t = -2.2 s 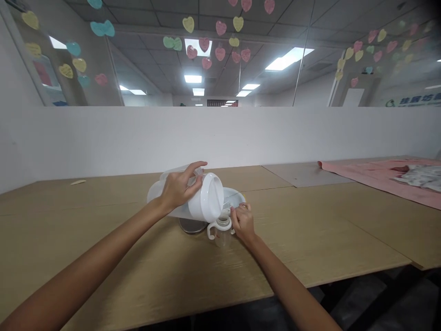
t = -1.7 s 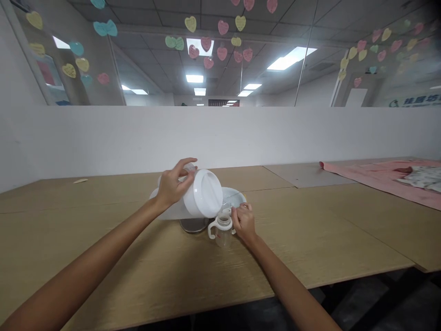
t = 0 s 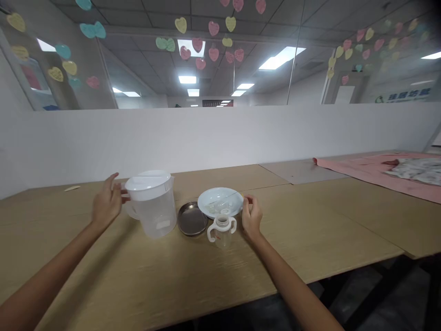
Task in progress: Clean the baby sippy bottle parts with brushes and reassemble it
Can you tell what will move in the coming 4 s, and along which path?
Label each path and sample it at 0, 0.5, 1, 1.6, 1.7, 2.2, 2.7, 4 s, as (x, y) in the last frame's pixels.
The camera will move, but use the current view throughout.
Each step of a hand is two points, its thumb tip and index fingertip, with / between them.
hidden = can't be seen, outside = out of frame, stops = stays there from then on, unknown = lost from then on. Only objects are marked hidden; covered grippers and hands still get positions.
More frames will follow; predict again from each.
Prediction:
yellow sponge brush with green handle: hidden hidden (243, 209) (243, 209) (243, 209) (245, 211) (260, 191) (229, 193)
bottle straw with white weight: hidden hidden hidden hidden hidden hidden (218, 198) (213, 191)
left hand: (119, 184)/(118, 176) (211, 200)/(212, 203) (217, 204)/(212, 207) (216, 207)/(215, 209) (217, 207)/(215, 210) (219, 208)/(216, 208) (217, 194)/(214, 192) (215, 185)/(214, 184)
right hand: (247, 201)/(244, 199) (241, 211)/(243, 215) (239, 209)/(243, 213) (240, 209)/(243, 213) (240, 210)/(244, 214) (242, 211)/(245, 214) (259, 200)/(255, 203) (241, 204)/(238, 203)

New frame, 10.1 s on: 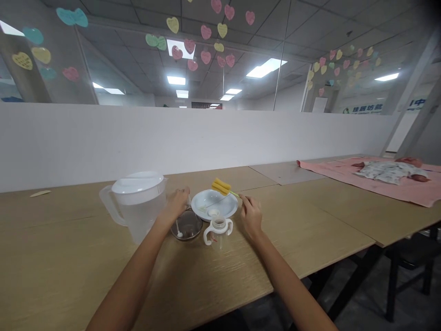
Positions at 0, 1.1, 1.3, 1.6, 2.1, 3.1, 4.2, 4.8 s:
clear silicone nipple: hidden hidden hidden (206, 191) (210, 187) (208, 183) (210, 184) (214, 184)
left hand: (184, 205)/(189, 195) (202, 208)/(201, 215) (202, 209)/(202, 215) (202, 198)/(207, 198) (208, 192)/(209, 189) (206, 187)/(205, 184) (205, 182)/(206, 189) (211, 185)/(210, 181)

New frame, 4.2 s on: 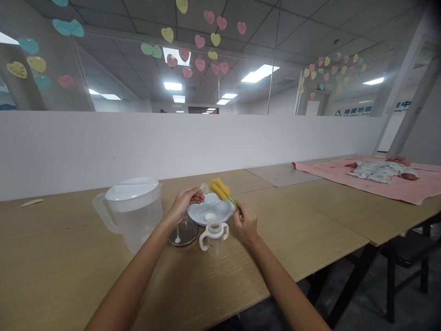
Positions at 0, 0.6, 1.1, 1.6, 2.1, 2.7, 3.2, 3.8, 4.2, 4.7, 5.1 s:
yellow sponge brush with green handle: (225, 195) (225, 196) (221, 199) (220, 205) (225, 196) (225, 202) (226, 206) (222, 208) (223, 197) (216, 208) (219, 205)
clear silicone nipple: (204, 189) (208, 188) (208, 189) (199, 190) (192, 204) (186, 227) stops
white bottle collar ring: (210, 217) (210, 217) (210, 217) (210, 217) (210, 217) (210, 217) (210, 217) (205, 215) (206, 200) (189, 193) (183, 215)
left hand: (200, 187)/(202, 194) (205, 190)/(205, 186) (204, 189)/(205, 185) (196, 189)/(199, 186) (194, 208)/(195, 209) (186, 225)/(187, 225) (196, 214)/(192, 218) (203, 215)/(203, 216) (204, 204)/(204, 205) (189, 195)/(188, 194) (191, 207)/(186, 209)
right hand: (238, 210)/(233, 203) (237, 212)/(231, 205) (236, 214)/(230, 208) (238, 215)/(232, 213) (240, 210)/(236, 208) (242, 207)/(238, 204) (242, 210)/(235, 205) (241, 209)/(235, 208) (244, 205)/(237, 201) (238, 209)/(231, 207) (240, 207)/(234, 206)

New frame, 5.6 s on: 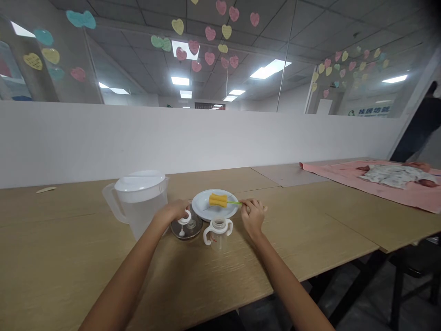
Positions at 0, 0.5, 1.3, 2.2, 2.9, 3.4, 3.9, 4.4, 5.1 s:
clear baby bottle with white handles: (218, 233) (218, 233) (218, 233) (218, 231) (202, 198) (200, 199) (199, 200) stops
yellow sponge brush with green handle: (225, 201) (226, 201) (226, 201) (259, 180) (253, 207) (248, 229) (243, 229) (244, 238) (309, 249)
left hand: (185, 217)/(188, 217) (191, 216)/(190, 218) (188, 220)/(187, 224) (220, 237)/(227, 220) (212, 200)/(208, 188) (210, 201)/(206, 189) (208, 202)/(205, 191) stops
right hand: (245, 205)/(239, 203) (246, 205)/(239, 203) (246, 205)/(239, 204) (264, 199)/(260, 198) (265, 213)/(267, 217) (271, 234)/(266, 234) (263, 236)/(261, 235) (262, 253)/(262, 263) (323, 280)/(312, 268)

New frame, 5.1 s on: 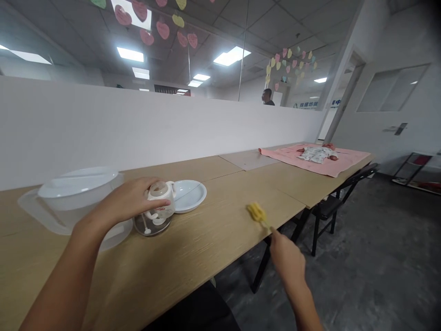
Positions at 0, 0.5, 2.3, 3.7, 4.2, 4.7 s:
clear baby bottle with white handles: (160, 200) (157, 201) (158, 205) (161, 206) (165, 210) (170, 207)
yellow sponge brush with green handle: (262, 221) hidden (231, 235) hidden hidden (254, 175)
left hand: (171, 199)/(166, 189) (165, 201)/(162, 191) (165, 206)/(162, 196) (168, 211)/(166, 199) (172, 212)/(171, 203) (166, 216)/(172, 195)

